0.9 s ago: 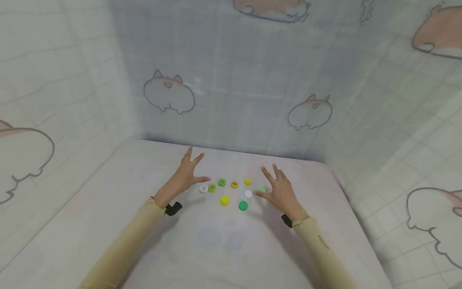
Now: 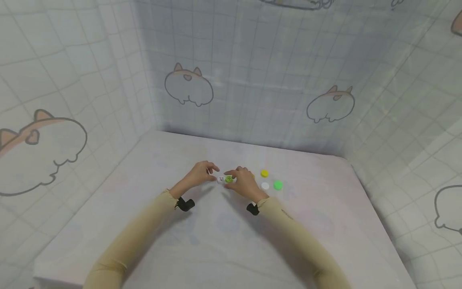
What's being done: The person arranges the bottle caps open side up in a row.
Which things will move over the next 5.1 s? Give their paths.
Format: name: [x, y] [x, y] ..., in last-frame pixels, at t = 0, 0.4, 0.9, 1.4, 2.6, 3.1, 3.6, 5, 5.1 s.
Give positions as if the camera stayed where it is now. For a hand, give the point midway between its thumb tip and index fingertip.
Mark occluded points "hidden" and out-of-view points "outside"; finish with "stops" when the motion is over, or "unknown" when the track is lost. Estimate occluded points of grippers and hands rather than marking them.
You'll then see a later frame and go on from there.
white bottle cap: [221, 179] [221, 179] [222, 178] [223, 181] [227, 196] [225, 200] [224, 195] [222, 207] [223, 211]
left hand: [210, 176] [214, 181] [214, 182] [214, 184] [218, 198] [217, 202] [216, 197] [214, 212] [215, 216]
right hand: [218, 181] [217, 180] [217, 181] [217, 183] [221, 198] [220, 202] [219, 197] [217, 211] [218, 216]

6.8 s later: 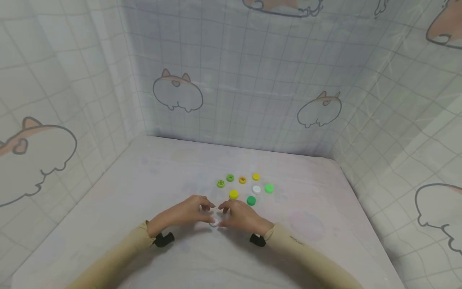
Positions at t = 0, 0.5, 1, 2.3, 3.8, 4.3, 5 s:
left hand: [208, 217] [214, 196] [211, 191] [213, 191] [216, 189] [221, 184] [223, 186]
right hand: [212, 220] [227, 195] [227, 193] [216, 192] [216, 188] [222, 186] [226, 183]

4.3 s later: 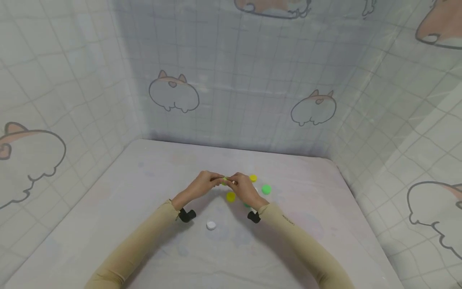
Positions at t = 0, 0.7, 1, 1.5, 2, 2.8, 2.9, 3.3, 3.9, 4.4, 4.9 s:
lime green bottle cap: [224, 180] [225, 181] [225, 182] [223, 186] [223, 188] [225, 203] [225, 207] [224, 219] [223, 225] stops
left hand: [217, 180] [219, 182] [218, 184] [215, 189] [216, 191] [217, 207] [217, 211] [217, 222] [215, 227] [217, 229] [221, 219]
right hand: [218, 183] [221, 180] [219, 184] [218, 189] [218, 190] [219, 207] [219, 212] [219, 222] [217, 227] [218, 229] [224, 219]

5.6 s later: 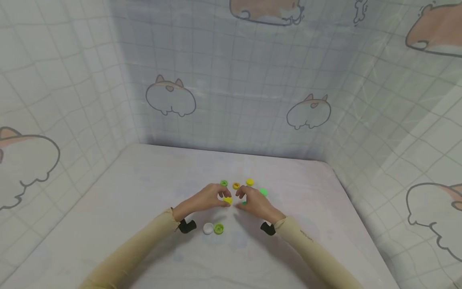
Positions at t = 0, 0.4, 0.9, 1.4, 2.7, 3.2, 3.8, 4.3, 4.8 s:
large yellow bottle cap: [227, 201] [227, 201] [227, 201] [226, 198] [227, 196] [229, 193] [230, 190] [229, 189] [228, 194]
left hand: [224, 203] [224, 198] [224, 197] [221, 201] [222, 200] [223, 195] [222, 191] [222, 193] [222, 199]
right hand: [230, 203] [230, 196] [227, 196] [224, 200] [222, 198] [224, 195] [226, 187] [224, 192] [223, 198]

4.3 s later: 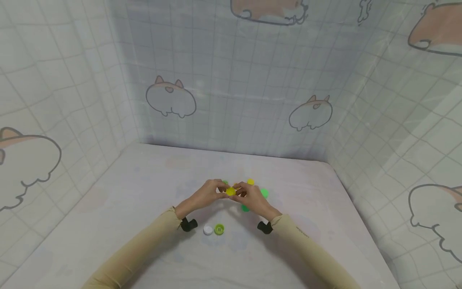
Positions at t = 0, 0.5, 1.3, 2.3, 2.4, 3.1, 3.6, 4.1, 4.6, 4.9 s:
large yellow bottle cap: [230, 192] [230, 196] [232, 202] [234, 229] stops
left hand: [224, 195] [223, 201] [225, 207] [227, 234] [227, 234] [225, 235] [224, 236] [229, 227] [232, 223] [234, 219]
right hand: [225, 194] [224, 200] [226, 206] [230, 233] [229, 233] [227, 234] [225, 237] [230, 227] [233, 224] [236, 220]

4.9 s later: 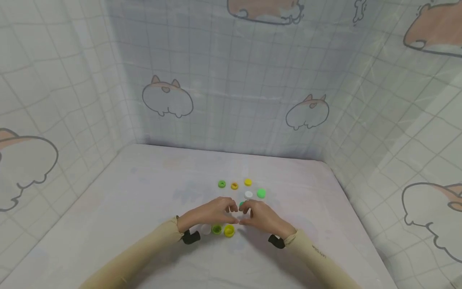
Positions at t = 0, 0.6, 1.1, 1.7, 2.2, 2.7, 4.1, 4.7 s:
dark green bottle cap: [243, 206] [243, 206] [244, 206] [242, 205] [243, 205] [242, 204] [237, 196] [236, 196]
left hand: [231, 219] [237, 209] [237, 210] [235, 211] [236, 209] [235, 209] [231, 191] [230, 200]
right hand: [233, 219] [241, 208] [240, 210] [237, 209] [237, 208] [237, 207] [233, 193] [231, 198]

